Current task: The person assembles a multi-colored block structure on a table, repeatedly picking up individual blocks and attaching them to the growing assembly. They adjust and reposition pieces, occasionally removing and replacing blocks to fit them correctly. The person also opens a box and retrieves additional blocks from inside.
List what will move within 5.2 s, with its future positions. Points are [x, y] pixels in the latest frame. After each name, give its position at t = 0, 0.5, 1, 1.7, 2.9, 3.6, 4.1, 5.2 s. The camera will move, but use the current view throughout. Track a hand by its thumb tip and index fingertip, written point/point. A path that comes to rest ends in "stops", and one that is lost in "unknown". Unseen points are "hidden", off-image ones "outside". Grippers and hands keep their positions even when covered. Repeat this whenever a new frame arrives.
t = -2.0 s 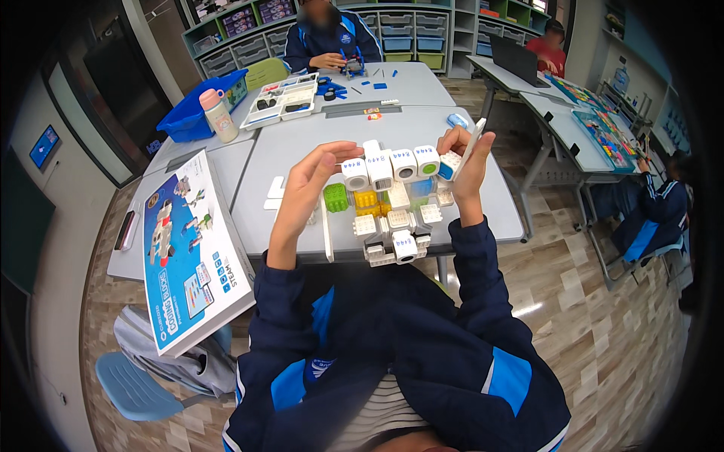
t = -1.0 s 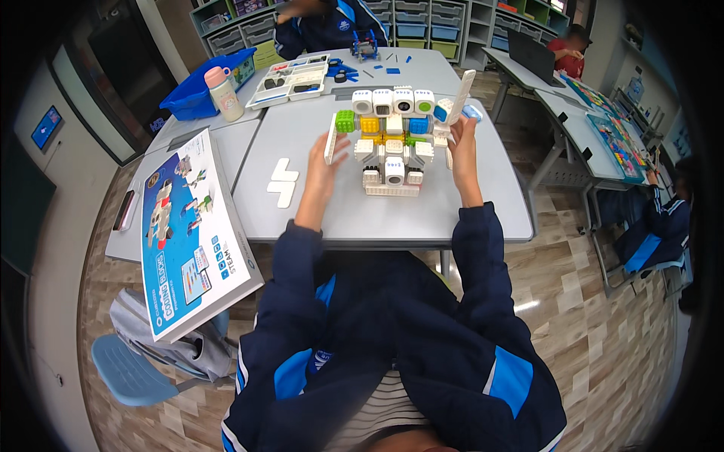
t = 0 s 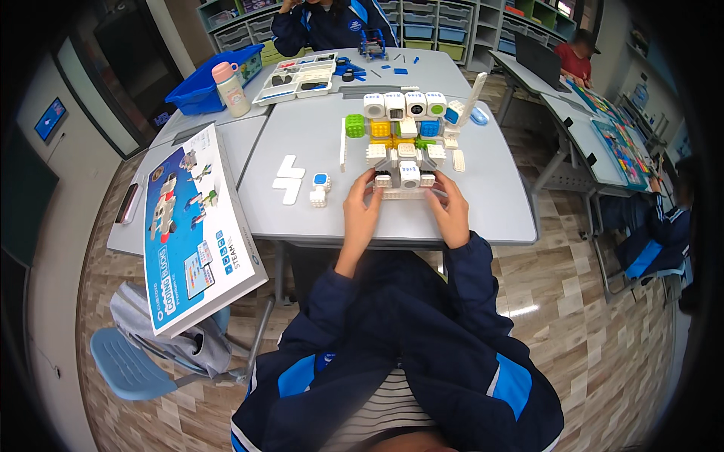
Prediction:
multi-colored block robot: [406, 138] [406, 141] [407, 185] [401, 165] [398, 159] stops
left hand: [381, 188]/[372, 168] [387, 187]/[378, 179] [374, 237]/[368, 223] [279, 275]/[263, 246] [259, 279]/[264, 269] [265, 279]/[261, 276] [257, 259]/[250, 253] [213, 242]/[209, 247]
right hand: [428, 193]/[435, 170] [429, 191]/[438, 172] [420, 241]/[440, 232] [411, 225]/[423, 222] [363, 301]/[363, 294] [356, 306]/[361, 300] [356, 301]/[362, 298] [342, 304]/[348, 301]

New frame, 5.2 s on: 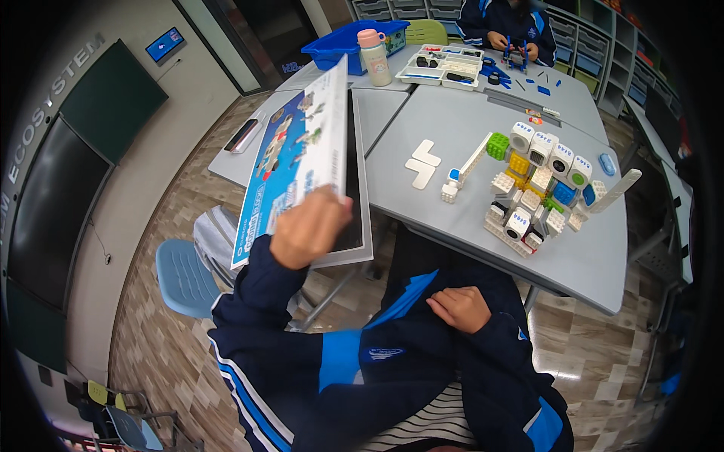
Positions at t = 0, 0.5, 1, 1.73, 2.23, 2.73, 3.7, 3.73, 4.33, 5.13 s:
Cubioid coding blocks box with hinged lid: [305, 175] [288, 180] [287, 174] [309, 165] [310, 165] [310, 169] [296, 176] [296, 177] [302, 175] [293, 180]
left hand: [336, 202]/[331, 205] [221, 167]/[208, 159] [320, 250]/[324, 241] unknown
right hand: [430, 303]/[437, 302] [279, 280]/[251, 235] [254, 231]/[204, 218] [255, 264]/[231, 211] [248, 269]/[228, 214] [256, 272]/[234, 215] [294, 273]/[287, 239] [294, 272]/[288, 239] [300, 266]/[297, 244] [305, 266]/[302, 247]

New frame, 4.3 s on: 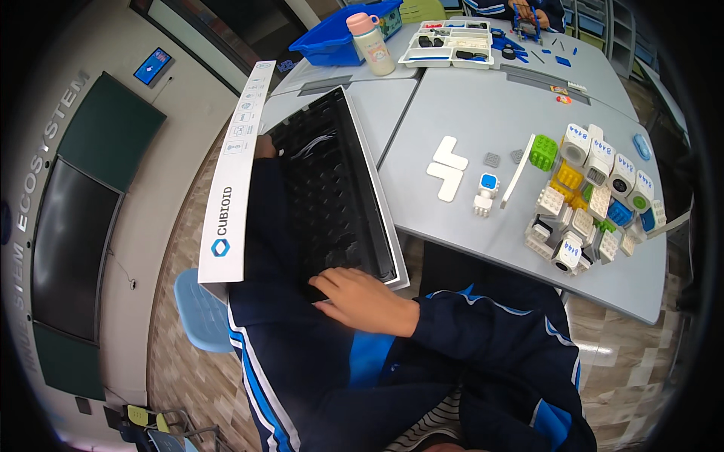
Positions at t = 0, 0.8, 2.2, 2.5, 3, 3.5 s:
right hand: [321, 306]/[314, 281] [326, 306]/[320, 284] [415, 238]/[408, 232] [415, 228]/[406, 218] [423, 216]/[417, 200] [428, 236]/[425, 222]

